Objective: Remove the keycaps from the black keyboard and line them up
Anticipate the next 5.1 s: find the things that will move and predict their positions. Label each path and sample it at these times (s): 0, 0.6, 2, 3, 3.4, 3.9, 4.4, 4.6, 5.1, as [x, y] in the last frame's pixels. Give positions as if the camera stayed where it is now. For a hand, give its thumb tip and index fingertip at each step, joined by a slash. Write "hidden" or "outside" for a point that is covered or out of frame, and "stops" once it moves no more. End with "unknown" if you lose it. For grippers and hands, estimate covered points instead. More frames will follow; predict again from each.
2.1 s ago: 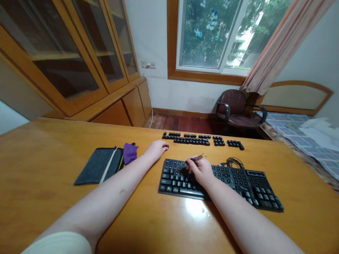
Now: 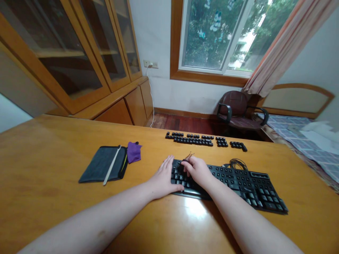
wire keycap puller: [186, 160] [181, 164] [189, 161] [190, 166] [191, 170] [190, 174] [192, 171] stops
small black keycap: hidden hidden [179, 168] [178, 172] [176, 174] [172, 165] [169, 142] [171, 143] [171, 140]
left hand: [181, 188]/[174, 157] [182, 191]/[175, 158] [177, 172]/[180, 167] [178, 177]/[177, 169] [177, 179]/[176, 173] [173, 167]/[172, 165] [168, 144]/[169, 141] [170, 144]/[173, 142] [170, 141]/[172, 140]
right hand: [182, 162]/[185, 170] [176, 171]/[178, 171] [185, 161]/[184, 167] [186, 167]/[184, 170] [186, 173]/[182, 173] [185, 179]/[182, 178] [188, 173]/[185, 174] stops

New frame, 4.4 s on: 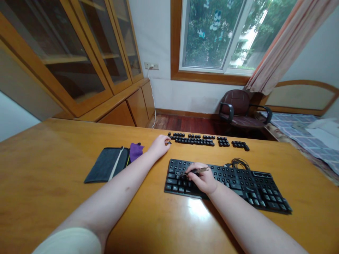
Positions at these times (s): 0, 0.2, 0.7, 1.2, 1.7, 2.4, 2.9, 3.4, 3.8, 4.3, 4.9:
wire keycap puller: [193, 171] [194, 171] [193, 171] [193, 171] [193, 171] [188, 164] [185, 162] [178, 159] [175, 160] stops
left hand: [169, 145]/[170, 142] [172, 145]/[174, 143] [172, 142]/[174, 141] [172, 141]/[174, 139] [172, 141]/[174, 139] [176, 157]/[180, 155] [177, 184]/[175, 159] [178, 184]/[175, 158] [178, 186]/[176, 160] [177, 180]/[175, 158] [175, 172]/[180, 166]
right hand: [189, 173]/[186, 174] [189, 173]/[186, 174] [188, 174]/[185, 175] [188, 174]/[185, 175] [188, 174]/[185, 175] [184, 166]/[185, 173] [183, 163]/[184, 172] [176, 161]/[179, 169] [172, 163]/[176, 170] [172, 165]/[175, 172] [173, 166]/[174, 170]

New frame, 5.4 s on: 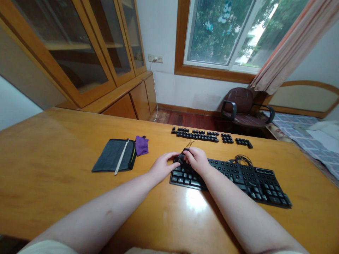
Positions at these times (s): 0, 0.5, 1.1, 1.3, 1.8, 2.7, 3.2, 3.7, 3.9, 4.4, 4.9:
wire keycap puller: [185, 150] [188, 147] [196, 143] [196, 142] [196, 143] [196, 143] [195, 143] [195, 143] [195, 143] [232, 125] [228, 133]
wide black keycap: [178, 162] [178, 163] [172, 148] [168, 127] [173, 134] stops
left hand: [179, 164]/[180, 155] [180, 166]/[179, 161] [172, 149]/[172, 145] [169, 132]/[169, 128] [174, 137]/[172, 134] [174, 136]/[175, 135] [174, 137]/[172, 129] [174, 137]/[173, 129] [174, 137]/[172, 129] [173, 137]/[172, 129] [170, 136]/[170, 131]
right hand: [184, 151]/[186, 160] [187, 147]/[187, 155] [198, 141]/[196, 148] [197, 141]/[195, 149] [197, 141]/[195, 150] [197, 142]/[194, 151] [196, 142]/[194, 151] [196, 142]/[194, 151] [196, 142]/[194, 151] [222, 130]/[221, 131] [226, 134]/[223, 138]

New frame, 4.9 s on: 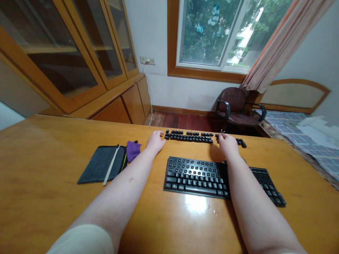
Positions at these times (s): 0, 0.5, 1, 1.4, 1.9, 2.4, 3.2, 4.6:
wire keycap puller: [221, 133] [222, 133] [222, 132] [222, 133] [222, 132] [224, 132] [221, 134] [176, 159]
right hand: [220, 135]/[217, 138] [220, 135]/[216, 139] [220, 135]/[216, 139] [219, 134]/[216, 138] [219, 134]/[216, 138] [222, 134]/[218, 139] [218, 135]/[215, 139] [178, 160]/[176, 161]

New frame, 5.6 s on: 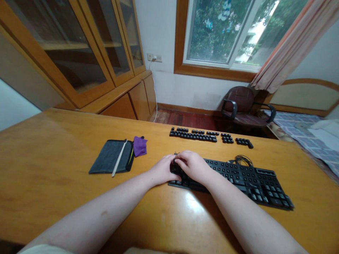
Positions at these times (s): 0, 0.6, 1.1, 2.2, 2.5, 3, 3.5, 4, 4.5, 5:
wire keycap puller: [175, 159] [172, 164] [179, 156] [176, 158] [179, 155] [183, 154] [176, 156] [177, 158] [186, 151] [195, 147]
wide black keycap: hidden hidden hidden hidden hidden hidden hidden hidden [178, 166] [173, 148]
left hand: [180, 181]/[180, 161] [180, 174]/[180, 169] [179, 177]/[180, 162] [179, 175]/[179, 166] [180, 173]/[181, 168] [179, 173]/[180, 165] [180, 177]/[177, 163] [179, 177]/[179, 168] [179, 170]/[180, 164] [171, 148]/[173, 145]
right hand: [177, 160]/[175, 162] [174, 169]/[171, 169] [178, 159]/[177, 163] [176, 162]/[176, 165] [177, 159]/[179, 165] [182, 155]/[182, 161] [176, 159]/[176, 164] [177, 161]/[177, 167] [186, 151]/[185, 158] [196, 146]/[192, 151]

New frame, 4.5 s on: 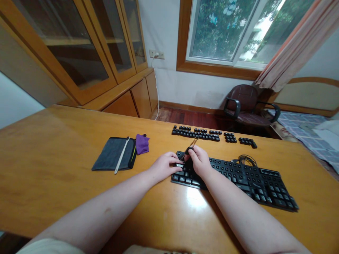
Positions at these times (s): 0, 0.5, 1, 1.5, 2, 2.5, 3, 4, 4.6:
wire keycap puller: [189, 150] [198, 146] [199, 146] [197, 146] stops
wide black keycap: [180, 164] [176, 147] [176, 137] stops
left hand: [181, 169]/[183, 163] [173, 146]/[176, 144] [175, 137]/[174, 137] [177, 138]/[177, 136] [175, 137]/[175, 135] [174, 137]/[175, 134] [175, 137]/[173, 130] [173, 135]/[172, 128] [170, 133]/[170, 125]
right hand: [189, 150]/[188, 157] [199, 145]/[194, 149] [198, 146]/[193, 150] [197, 147]/[192, 151] stops

